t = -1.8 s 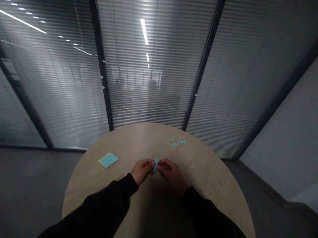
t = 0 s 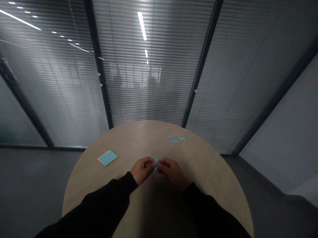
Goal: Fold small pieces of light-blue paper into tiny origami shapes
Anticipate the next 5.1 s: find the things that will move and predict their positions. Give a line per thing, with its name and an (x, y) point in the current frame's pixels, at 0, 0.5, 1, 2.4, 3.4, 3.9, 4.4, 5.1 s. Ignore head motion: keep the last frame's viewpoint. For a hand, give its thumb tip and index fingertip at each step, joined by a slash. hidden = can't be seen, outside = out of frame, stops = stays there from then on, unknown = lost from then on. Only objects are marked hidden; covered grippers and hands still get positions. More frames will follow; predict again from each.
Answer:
left hand: (158, 164)/(155, 166) (157, 164)/(155, 162) (157, 163)/(155, 158) (157, 163)/(156, 162) stops
right hand: (157, 164)/(157, 166) (157, 164)/(158, 160) (158, 163)/(159, 162) (161, 165)/(158, 165) (158, 163)/(158, 164) (158, 164)/(159, 162) stops

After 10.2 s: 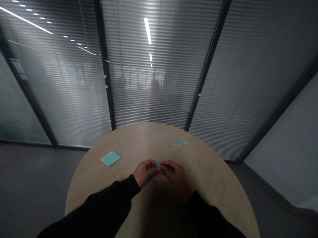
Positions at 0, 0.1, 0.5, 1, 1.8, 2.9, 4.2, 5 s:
right hand: (161, 166)/(159, 165) (161, 167)/(159, 165) (162, 165)/(160, 164) (161, 166)/(161, 168) (161, 165)/(163, 162) (160, 166)/(160, 165) (160, 178)/(159, 169) (160, 175)/(159, 173)

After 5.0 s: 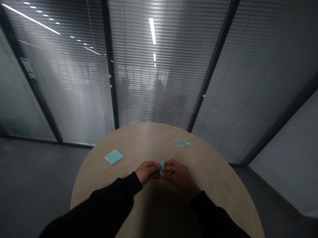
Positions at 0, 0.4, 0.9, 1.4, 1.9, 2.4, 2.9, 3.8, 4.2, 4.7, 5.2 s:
right hand: (162, 175)/(161, 173) (162, 177)/(161, 173) (162, 179)/(162, 172) (164, 176)/(162, 172) (163, 178)/(162, 173) (163, 176)/(160, 176) (165, 172)/(161, 173) (163, 168)/(165, 168) (162, 167)/(162, 169) (159, 170)/(161, 165) (159, 169)/(161, 166)

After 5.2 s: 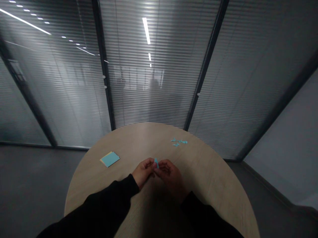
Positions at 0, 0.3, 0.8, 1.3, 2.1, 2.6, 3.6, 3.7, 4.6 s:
right hand: (156, 169)/(158, 166) (160, 166)/(157, 166) (162, 170)/(155, 166) (161, 166)/(161, 167) (159, 166)/(160, 167) (161, 163)/(159, 168) (158, 167)/(159, 166) (158, 167)/(159, 166) (160, 165)/(161, 165)

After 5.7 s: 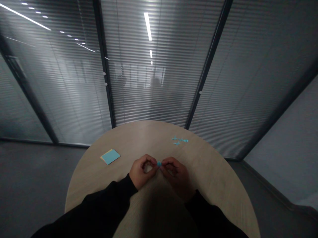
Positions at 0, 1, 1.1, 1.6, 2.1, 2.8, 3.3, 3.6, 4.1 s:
left hand: (159, 167)/(155, 165) (159, 164)/(158, 165) (159, 163)/(159, 165) (161, 167)/(159, 167) (163, 170)/(162, 168) (161, 166)/(160, 165) (161, 165)/(159, 163) (158, 163)/(157, 163) (157, 161)/(159, 165)
right hand: (161, 167)/(162, 165) (160, 165)/(161, 168) (160, 165)/(161, 168) (161, 165)/(161, 167) (162, 164)/(161, 163) (162, 163)/(161, 164) (160, 165)/(158, 166) stops

